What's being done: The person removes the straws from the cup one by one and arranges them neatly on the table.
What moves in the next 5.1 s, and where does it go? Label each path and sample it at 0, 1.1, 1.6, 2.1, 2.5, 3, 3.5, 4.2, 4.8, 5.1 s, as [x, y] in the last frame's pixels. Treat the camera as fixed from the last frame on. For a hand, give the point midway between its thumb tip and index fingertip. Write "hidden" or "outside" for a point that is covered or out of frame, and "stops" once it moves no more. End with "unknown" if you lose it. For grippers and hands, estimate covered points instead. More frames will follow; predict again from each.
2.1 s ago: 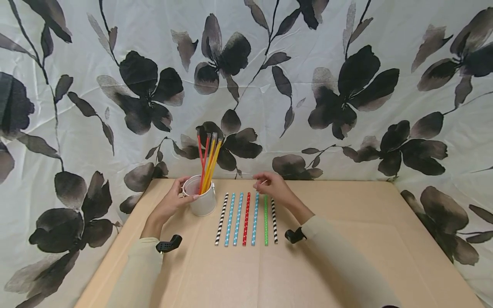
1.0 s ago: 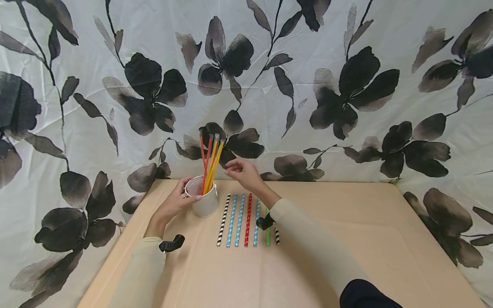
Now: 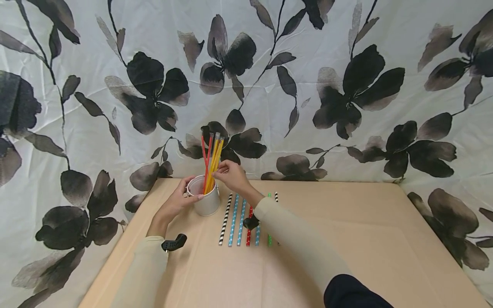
yellow wrapped straw: [215, 168] [229, 161] [246, 155] [261, 159] [280, 168] [298, 179] [308, 192] [323, 208] [328, 216] [327, 215]
right hand: [213, 172] [226, 160] [244, 147] [259, 149] [275, 156] [293, 167] [304, 180] [320, 199] [324, 206] [323, 205]

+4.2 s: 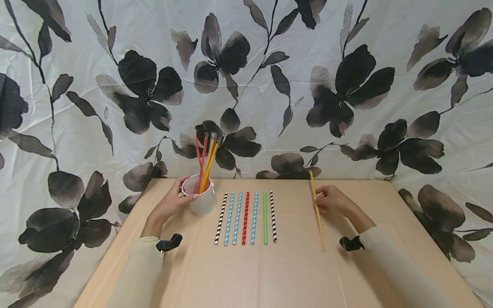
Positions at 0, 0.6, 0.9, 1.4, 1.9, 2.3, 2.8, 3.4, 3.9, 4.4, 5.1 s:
right hand: [315, 199] [318, 206] [317, 205] [315, 195] [294, 187] [276, 180] [256, 175] [234, 174] [214, 175] [203, 174] [208, 171]

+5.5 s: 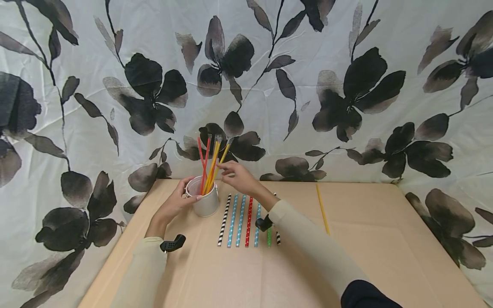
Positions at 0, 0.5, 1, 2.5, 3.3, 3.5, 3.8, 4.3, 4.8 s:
yellow wrapped straw: [218, 167] [222, 166] [235, 167] [302, 187] [327, 204] [332, 209] [334, 214] [336, 220] [336, 221]
right hand: [216, 171] [223, 165] [241, 158] [300, 174] [322, 189] [327, 192] [331, 198] [330, 205] [330, 206]

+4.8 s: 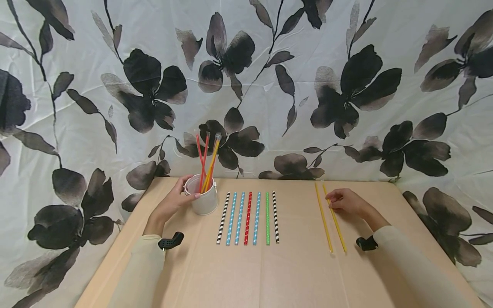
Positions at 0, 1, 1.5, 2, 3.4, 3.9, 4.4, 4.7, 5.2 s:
plain red straw: [205, 163] [205, 163] [205, 163] [205, 163] [205, 163] [205, 163] [207, 161] [208, 163] [217, 162]
right hand: [328, 203] [321, 193] [299, 184] [276, 180] [222, 171] [211, 169] [212, 170] [210, 173] [215, 170]

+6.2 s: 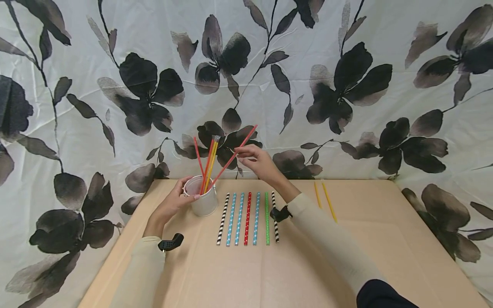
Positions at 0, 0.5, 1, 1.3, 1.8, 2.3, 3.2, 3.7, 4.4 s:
plain red straw: [233, 157] [252, 157] [272, 162] [279, 168] [295, 174] [312, 182] [340, 201] [346, 210] [345, 213]
right hand: [236, 155] [251, 153] [269, 157] [277, 161] [291, 166] [309, 172] [335, 189] [340, 198] [337, 202]

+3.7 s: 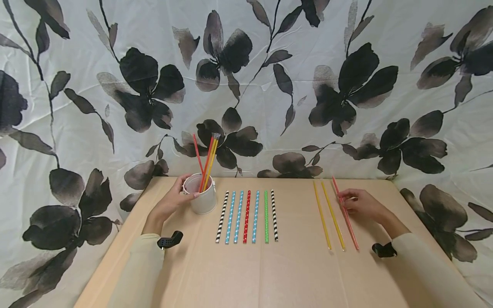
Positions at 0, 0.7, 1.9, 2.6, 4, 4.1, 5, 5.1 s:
right hand: [340, 201] [337, 205] [338, 199] [314, 184] [258, 168] [255, 169] [221, 172] [218, 171]

